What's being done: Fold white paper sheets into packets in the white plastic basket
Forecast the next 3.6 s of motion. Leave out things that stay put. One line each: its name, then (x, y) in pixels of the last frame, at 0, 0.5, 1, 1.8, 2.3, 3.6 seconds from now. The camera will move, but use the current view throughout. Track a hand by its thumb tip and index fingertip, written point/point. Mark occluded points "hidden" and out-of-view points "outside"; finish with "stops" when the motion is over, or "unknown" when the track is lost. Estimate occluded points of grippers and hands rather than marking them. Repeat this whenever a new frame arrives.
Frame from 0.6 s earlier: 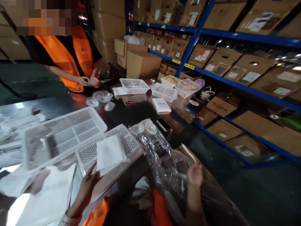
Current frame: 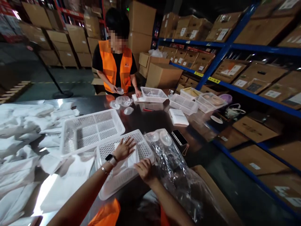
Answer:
white paper pouch: (128, 158) (129, 163) (129, 158) (130, 154) (128, 148) (127, 156)
left hand: (134, 148)/(137, 142) (135, 150)/(137, 143) (117, 171)/(128, 166) (127, 164)/(124, 152) (115, 151)/(123, 146) (116, 156)/(118, 159)
right hand: (136, 165)/(131, 165) (148, 176)/(143, 177) (139, 166)/(131, 167) (132, 147)/(134, 154) (136, 143)/(134, 147) (138, 150)/(138, 156)

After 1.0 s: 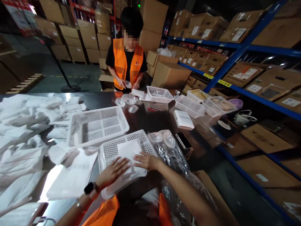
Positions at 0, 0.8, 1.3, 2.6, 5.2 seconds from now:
white paper pouch: (132, 157) (133, 154) (132, 148) (130, 155) hidden
left hand: (119, 169)/(130, 165) (129, 163)/(127, 151) (119, 149)/(127, 145) (119, 154)/(120, 158) unknown
right hand: (140, 166)/(133, 166) (136, 147)/(137, 154) (140, 143)/(138, 147) (141, 150)/(140, 156) (170, 150)/(169, 144)

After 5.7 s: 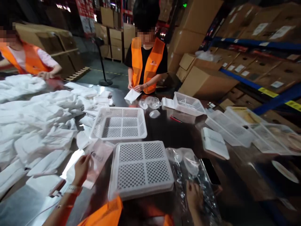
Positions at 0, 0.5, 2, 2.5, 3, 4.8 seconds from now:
white paper pouch: (95, 161) (134, 162) (139, 166) (139, 164) (141, 164) (140, 171)
clear plastic bag of round discs: (189, 179) (187, 182) (195, 208) stops
left hand: (92, 154)/(92, 157) (136, 162)/(139, 158) (134, 186)/(145, 186) (137, 186)/(152, 184) (129, 178)/(125, 171) (125, 166)/(128, 160)
right hand: (188, 180)/(186, 183) (189, 173)/(187, 175) (142, 191)/(138, 188) unknown

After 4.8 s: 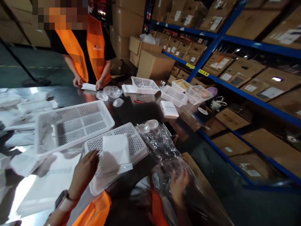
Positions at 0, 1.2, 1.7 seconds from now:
white paper pouch: (116, 154) (115, 147) (115, 145)
left hand: (99, 157)/(101, 152) (104, 157)/(109, 157) (102, 147)/(104, 152)
right hand: (171, 166)/(169, 159) (128, 150)/(126, 154) (130, 140)/(128, 142)

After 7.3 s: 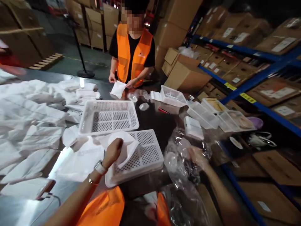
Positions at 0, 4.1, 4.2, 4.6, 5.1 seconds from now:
white paper pouch: (124, 148) (136, 143) (136, 142) (134, 145) (131, 153)
clear plastic bag of round discs: (184, 164) (207, 208) stops
left hand: (119, 144)/(121, 145) (130, 151)/(127, 153) (130, 152)/(128, 151) (126, 154)/(124, 146) (115, 157)/(117, 153)
right hand: (189, 143)/(188, 152) (126, 154)/(125, 154) (126, 155)/(125, 155) (146, 163)/(142, 162) (170, 188)/(165, 181)

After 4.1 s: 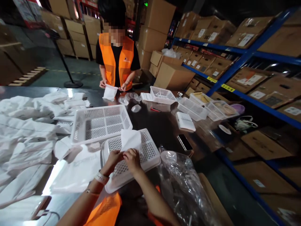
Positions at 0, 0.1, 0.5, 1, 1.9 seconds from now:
white paper pouch: (132, 143) (131, 142) (130, 146) (128, 154) (128, 157)
left hand: (126, 151)/(124, 154) (126, 153)/(124, 152) (123, 155)/(120, 149) (112, 160)/(114, 156) (118, 163)/(128, 160)
right hand: (123, 155)/(122, 155) (123, 156)/(122, 157) (143, 161)/(140, 160) (169, 180)/(164, 175) (138, 166)/(132, 162)

